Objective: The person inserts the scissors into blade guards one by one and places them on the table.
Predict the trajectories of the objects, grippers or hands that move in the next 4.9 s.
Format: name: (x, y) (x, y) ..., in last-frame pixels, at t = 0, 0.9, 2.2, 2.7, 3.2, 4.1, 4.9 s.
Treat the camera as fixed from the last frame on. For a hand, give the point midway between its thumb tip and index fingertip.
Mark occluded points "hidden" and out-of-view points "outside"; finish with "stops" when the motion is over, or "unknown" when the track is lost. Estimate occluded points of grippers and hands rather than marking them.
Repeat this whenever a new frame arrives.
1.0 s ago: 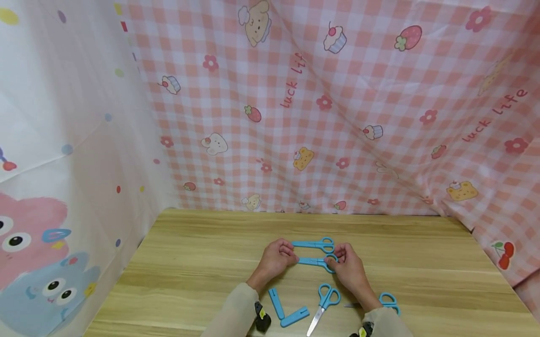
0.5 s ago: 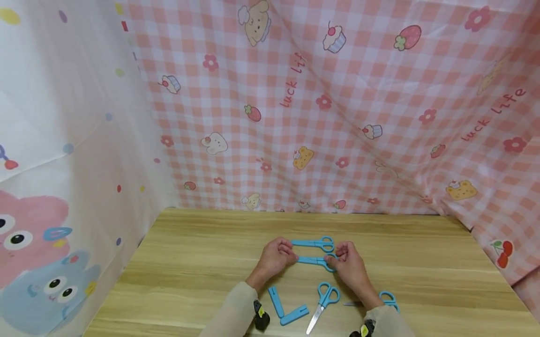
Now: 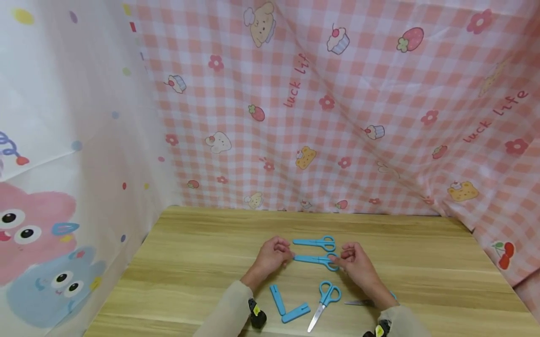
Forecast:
left hand: (289, 246) (279, 266) (278, 281) stops
right hand: (332, 249) (329, 269) (319, 282) (320, 283) (322, 286) (323, 291) (326, 296)

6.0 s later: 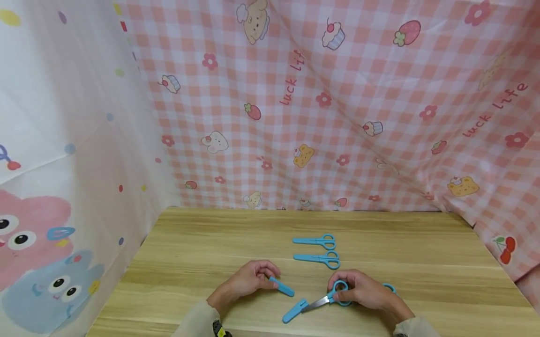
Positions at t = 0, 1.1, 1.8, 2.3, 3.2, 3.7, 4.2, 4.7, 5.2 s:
blue plastic blade guard: (282, 286) (274, 285) (263, 278) (264, 271) (276, 263) (283, 262) (286, 262) stops
blue-handled scissors: (330, 298) (330, 288) (334, 278) (335, 273) (337, 264) (336, 263) (335, 262) (332, 262) (331, 263)
left hand: (278, 276) (275, 266) (271, 261) (273, 258) (282, 255) (289, 255) (291, 255) stops
right hand: (327, 288) (328, 276) (330, 267) (332, 263) (334, 254) (333, 252) (331, 252) stops

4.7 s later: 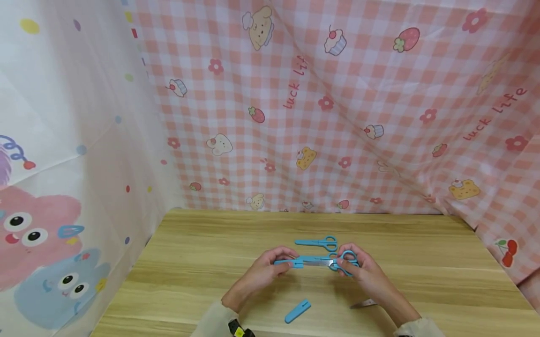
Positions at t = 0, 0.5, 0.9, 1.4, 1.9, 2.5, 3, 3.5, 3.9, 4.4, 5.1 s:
blue plastic blade guard: (289, 263) (292, 264) (294, 265) (296, 266) (299, 266) (300, 268) stops
blue-handled scissors: (334, 263) (333, 264) (330, 265) (329, 267) (327, 267) stops
left hand: (293, 255) (296, 257) (298, 258) (301, 259) (302, 260) stops
right hand: (332, 254) (330, 254) (327, 256) (325, 255) stops

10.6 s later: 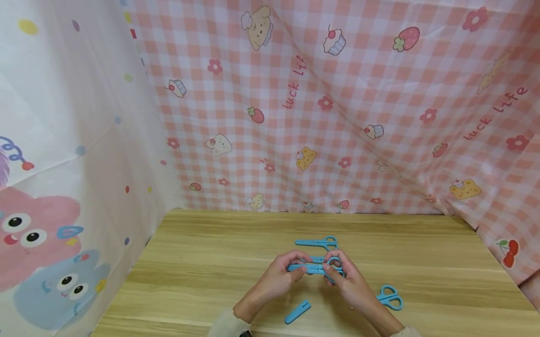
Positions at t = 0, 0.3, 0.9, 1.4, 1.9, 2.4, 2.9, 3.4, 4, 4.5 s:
blue plastic blade guard: (304, 268) (305, 269) (305, 270) (306, 270) (306, 271) (307, 272) (310, 274) (310, 274) (311, 276) (311, 279)
blue-handled scissors: (323, 270) (324, 270) (325, 271) (327, 271) (327, 272) (328, 273) (328, 275) (328, 275) (328, 277) (329, 281)
right hand: (319, 258) (319, 258) (322, 259) (325, 258) (324, 259) (326, 261) (327, 263) (326, 263) (330, 265) (331, 268)

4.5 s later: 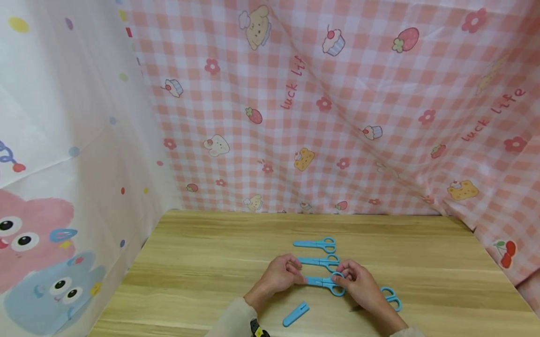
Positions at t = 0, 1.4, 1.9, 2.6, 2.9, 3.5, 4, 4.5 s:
left hand: (301, 270) (301, 271) (300, 270) (300, 270) (298, 266) (289, 265) (288, 273) (290, 284)
right hand: (330, 269) (330, 270) (330, 269) (333, 267) (333, 263) (344, 260) (358, 264) (373, 274)

